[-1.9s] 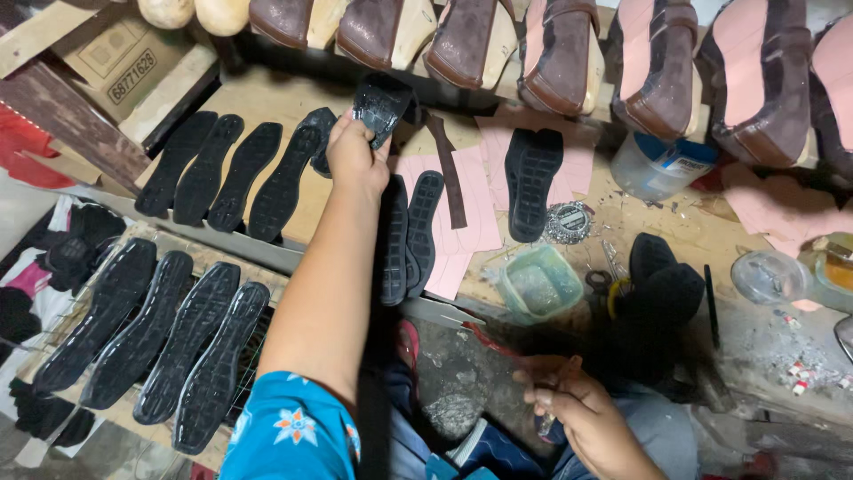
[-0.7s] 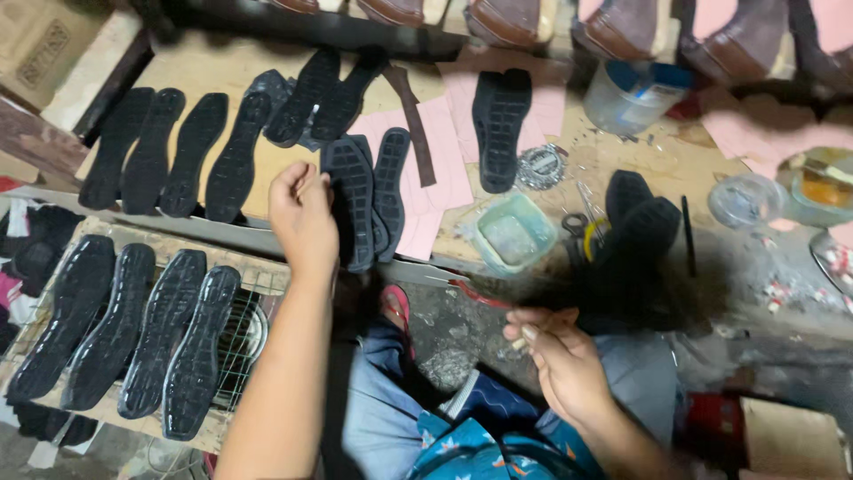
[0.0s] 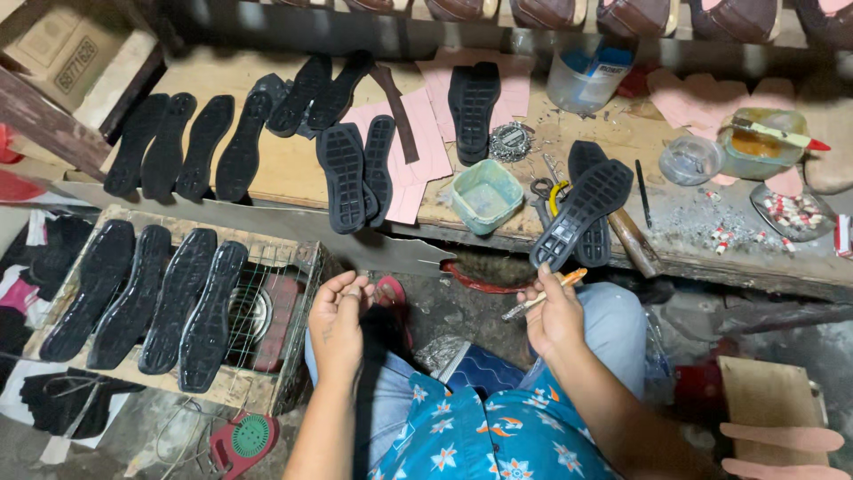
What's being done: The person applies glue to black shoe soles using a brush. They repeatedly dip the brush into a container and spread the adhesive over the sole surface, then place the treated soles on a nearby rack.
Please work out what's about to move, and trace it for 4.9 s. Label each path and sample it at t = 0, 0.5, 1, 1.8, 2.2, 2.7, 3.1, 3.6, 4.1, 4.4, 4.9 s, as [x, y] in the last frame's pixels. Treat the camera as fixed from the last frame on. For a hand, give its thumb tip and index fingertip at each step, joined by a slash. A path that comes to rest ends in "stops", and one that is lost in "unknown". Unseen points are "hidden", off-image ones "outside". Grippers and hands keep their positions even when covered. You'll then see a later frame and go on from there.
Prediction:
black rubber shoe sole: [584, 213] [497, 223] [359, 336] [393, 365] [403, 357] [418, 353] [413, 363] [412, 360] [393, 357] stops
glue brush with orange-tipped handle: [544, 295] [552, 302] [536, 175] [526, 162] [550, 212] [511, 264] [505, 281] [510, 270] [531, 265] [505, 287] [529, 255]
left hand: [353, 287]/[355, 275] [407, 296]/[431, 264] [302, 316]/[371, 278] [360, 328]/[416, 291] [393, 346]/[407, 270] [423, 353]/[420, 267] [416, 359]/[423, 270] [407, 359]/[424, 270] [370, 343]/[399, 264] [369, 339]/[402, 259] [366, 337]/[400, 263]
right hand: [544, 260]/[545, 270] [521, 305]/[521, 283] [529, 178]/[525, 171] [517, 162]/[519, 151] [553, 199]/[546, 199] [501, 267]/[507, 253] [488, 286]/[499, 269] [494, 273]/[508, 261] [514, 274]/[522, 253] [495, 301]/[494, 284] [511, 257]/[516, 240]

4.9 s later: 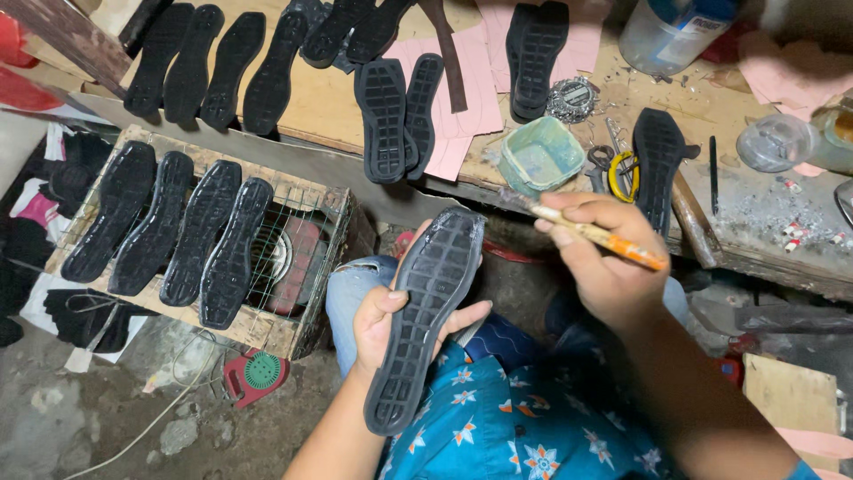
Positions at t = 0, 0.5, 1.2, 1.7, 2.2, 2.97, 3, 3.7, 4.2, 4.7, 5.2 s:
black rubber shoe sole: [425, 316] [413, 319] [408, 307] [423, 303] [433, 309] [437, 296] [438, 295] [447, 281] [449, 264] [459, 269] [437, 275]
glue brush with orange-tipped handle: [584, 229] [561, 139] [611, 130] [603, 202] [585, 230] [562, 286] [556, 296] [540, 346] [556, 307] [593, 262] [579, 293]
left hand: [396, 296]/[436, 221] [397, 270]/[408, 248] [386, 281]/[421, 243] [401, 288]/[440, 237] [409, 302]/[451, 241] [413, 289]/[449, 231] [414, 288]/[451, 230] [418, 276]/[450, 210] [427, 257]/[447, 187] [430, 270]/[464, 182] [410, 233]/[442, 205]
right hand: [561, 230]/[571, 211] [541, 151]/[554, 137] [609, 126]/[602, 118] [592, 206]/[583, 192] [557, 241]/[564, 224] [535, 296]/[537, 277] [530, 303]/[531, 283] [510, 357]/[509, 328] [526, 303]/[540, 283] [560, 259]/[568, 240] [547, 305]/[539, 286]

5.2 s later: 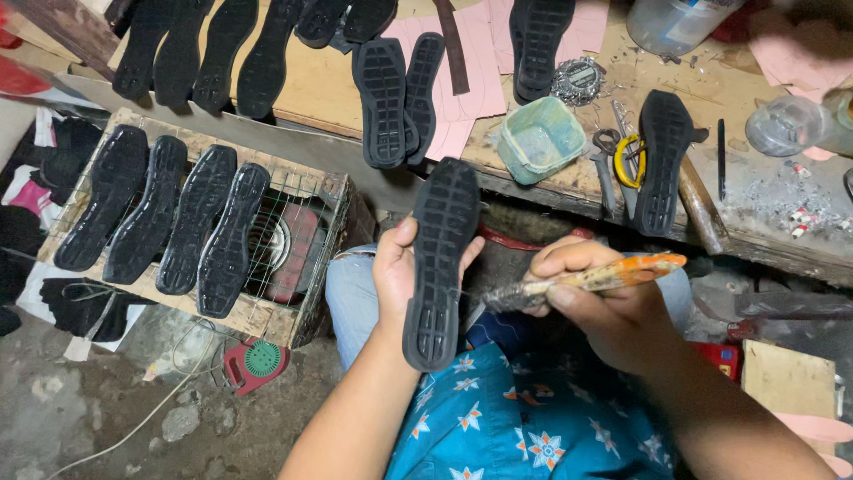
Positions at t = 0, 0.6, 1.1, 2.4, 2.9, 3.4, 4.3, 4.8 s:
black rubber shoe sole: [439, 263] [442, 222] [448, 197] [467, 179] [465, 180] [468, 185] [477, 236] [466, 263]
glue brush with orange-tipped handle: [584, 280] [545, 321] [543, 314] [545, 317] [548, 346] [540, 343] [532, 320] [521, 264]
left hand: [411, 219]/[443, 191] [420, 229]/[426, 144] [425, 206]/[434, 117] [435, 184]/[447, 100] [437, 184]/[442, 105] [434, 189]/[443, 111] [386, 194]/[466, 153] [371, 218]/[462, 183]
right hand: [551, 292]/[543, 273] [507, 328]/[506, 304] [507, 323]/[500, 304] [515, 330]/[501, 298] [510, 349]/[501, 329] [508, 351]/[498, 328] [497, 327]/[493, 303] [504, 276]/[501, 263]

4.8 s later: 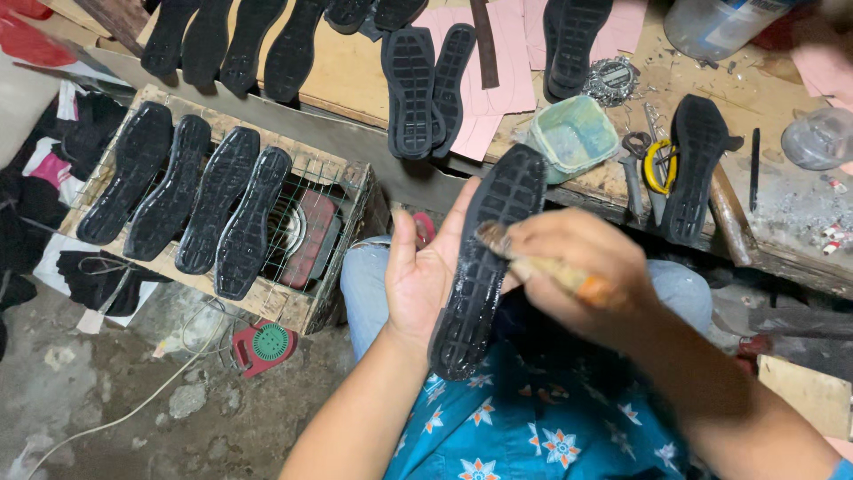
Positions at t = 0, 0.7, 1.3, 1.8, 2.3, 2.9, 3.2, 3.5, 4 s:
black rubber shoe sole: [486, 260] [419, 277] [457, 273] [483, 269] [480, 287] [471, 288] [464, 296] [455, 284] [454, 293]
glue brush with orange-tipped handle: [544, 264] [579, 125] [634, 162] [557, 253] [599, 194] [594, 189] [599, 203] [638, 199] [638, 184]
left hand: [394, 208]/[488, 178] [342, 236]/[428, 202] [386, 230]/[449, 184] [420, 231]/[469, 182] [410, 225]/[490, 193] [417, 238]/[483, 208] [407, 245]/[478, 209] [377, 240]/[465, 199] [377, 257]/[469, 208]
right hand: [525, 276]/[524, 262] [559, 138]/[566, 120] [618, 156]/[614, 156] [529, 257]/[540, 240] [567, 188]/[585, 174] [565, 190]/[575, 175] [575, 203]/[586, 189] [602, 200]/[619, 185] [617, 202]/[626, 172]

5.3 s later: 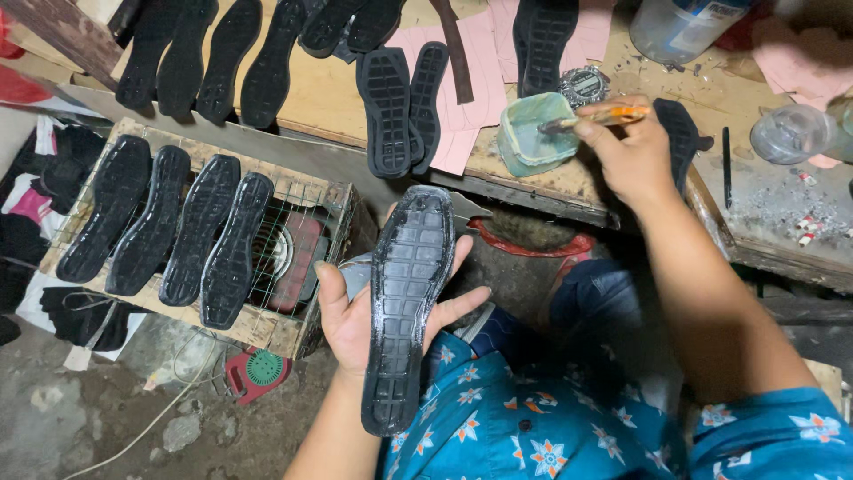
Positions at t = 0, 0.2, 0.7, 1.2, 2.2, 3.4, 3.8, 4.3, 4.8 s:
black rubber shoe sole: [405, 307] [413, 313] [442, 321] [443, 322] [447, 295] [431, 205] [425, 194] [409, 182] [413, 190]
glue brush with orange-tipped handle: [594, 120] [619, 114] [598, 219] [596, 213] [525, 308] [495, 340] [510, 358] [508, 360] [508, 334]
left hand: [315, 267]/[418, 219] [326, 264]/[420, 215] [378, 291]/[450, 221] [388, 295]/[453, 221] [372, 238]/[451, 200] [354, 154]/[435, 121] [346, 146]/[426, 108] [322, 134]/[414, 84] [323, 142]/[422, 93]
right hand: [581, 123]/[592, 107] [606, 120]/[608, 104] [562, 236]/[568, 216] [559, 224]/[565, 203] [485, 319]/[479, 306] [475, 340]/[464, 321] [482, 355]/[470, 340] [482, 353]/[476, 343] [486, 338]/[484, 318]

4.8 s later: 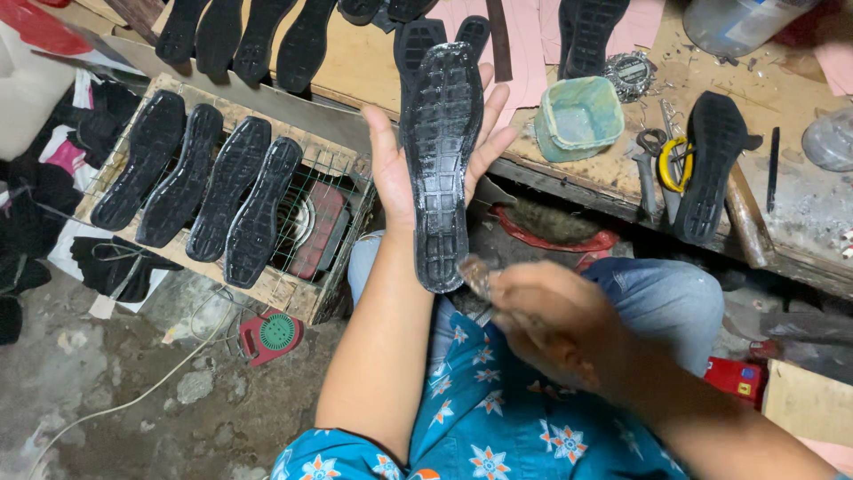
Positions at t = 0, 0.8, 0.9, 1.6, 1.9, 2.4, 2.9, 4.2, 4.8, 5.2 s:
black rubber shoe sole: [441, 165] [441, 188] [444, 197] [463, 244] [468, 260] [467, 272] [463, 270] [443, 271] [460, 269] [464, 274]
glue brush with orange-tipped handle: [525, 317] [560, 282] [570, 276] [621, 220] [612, 220] [688, 153] [608, 240] [617, 92] [612, 209] [626, 212]
left hand: [357, 109]/[460, 66] [356, 136]/[460, 87] [361, 142]/[467, 97] [385, 188]/[494, 167] [393, 203]/[509, 195] [396, 218]/[505, 205] [394, 220]/[500, 208] [375, 218]/[475, 204] [401, 223]/[498, 209] [410, 226]/[499, 212]
right hand: [503, 320]/[503, 299] [523, 289]/[533, 265] [528, 283]/[539, 263] [574, 225]/[584, 209] [576, 228]/[581, 210] [642, 156]/[649, 143] [583, 241]/[590, 224] [596, 102]/[608, 86] [576, 225]/[593, 199] [579, 216]/[597, 196]

